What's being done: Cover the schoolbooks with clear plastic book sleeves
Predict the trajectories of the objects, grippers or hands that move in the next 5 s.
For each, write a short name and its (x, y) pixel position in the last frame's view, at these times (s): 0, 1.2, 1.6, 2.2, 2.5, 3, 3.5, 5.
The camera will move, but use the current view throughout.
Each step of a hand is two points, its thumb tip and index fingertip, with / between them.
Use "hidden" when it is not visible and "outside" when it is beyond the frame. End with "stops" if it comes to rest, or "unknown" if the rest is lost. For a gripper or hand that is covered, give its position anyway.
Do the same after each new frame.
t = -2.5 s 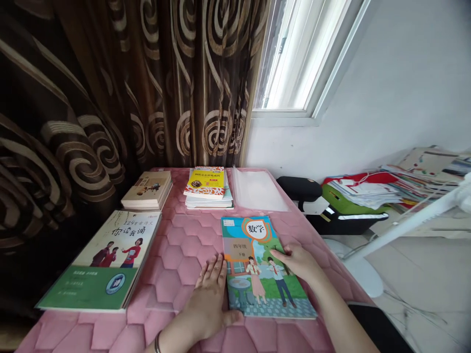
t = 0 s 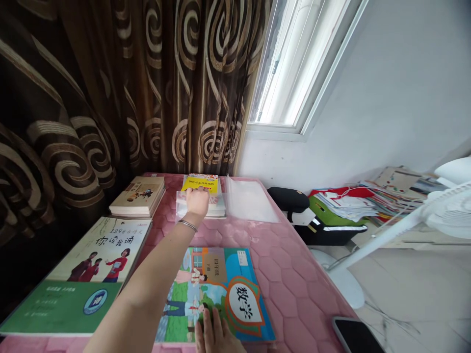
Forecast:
left hand: (204, 195)/(205, 196) (204, 276)/(202, 254) (205, 276)/(201, 253) (205, 275)/(202, 253) (206, 277)/(202, 253) outside/(212, 277) (199, 349)/(213, 283) (175, 233)/(174, 238)
right hand: (202, 331)/(194, 319) (236, 221)/(238, 221) unknown

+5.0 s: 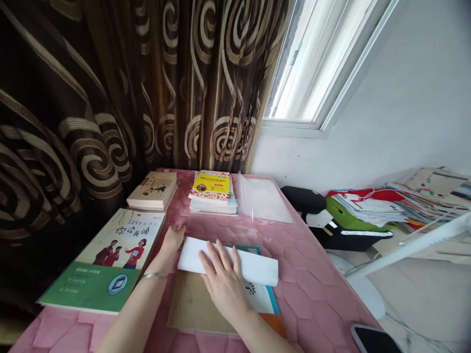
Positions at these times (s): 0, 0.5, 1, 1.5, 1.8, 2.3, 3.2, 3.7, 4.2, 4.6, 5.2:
clear plastic book sleeve: (221, 233) (222, 228) (224, 232) (225, 237) (225, 235) (221, 227) stops
left hand: (187, 227)/(186, 232) (196, 222)/(194, 216) (190, 237)/(186, 223) (194, 241)/(194, 227) (192, 240)/(192, 230) (188, 237)/(186, 231) (192, 239)/(187, 232) (192, 238)/(190, 237) stops
right hand: (202, 273)/(199, 253) (204, 270)/(201, 251) (203, 272)/(200, 253) (203, 271)/(199, 253) (203, 271)/(200, 253) (252, 238)/(257, 231) (258, 239)/(264, 225) (262, 237)/(261, 230) (260, 238)/(260, 242) (261, 238)/(263, 246) (263, 240)/(261, 237)

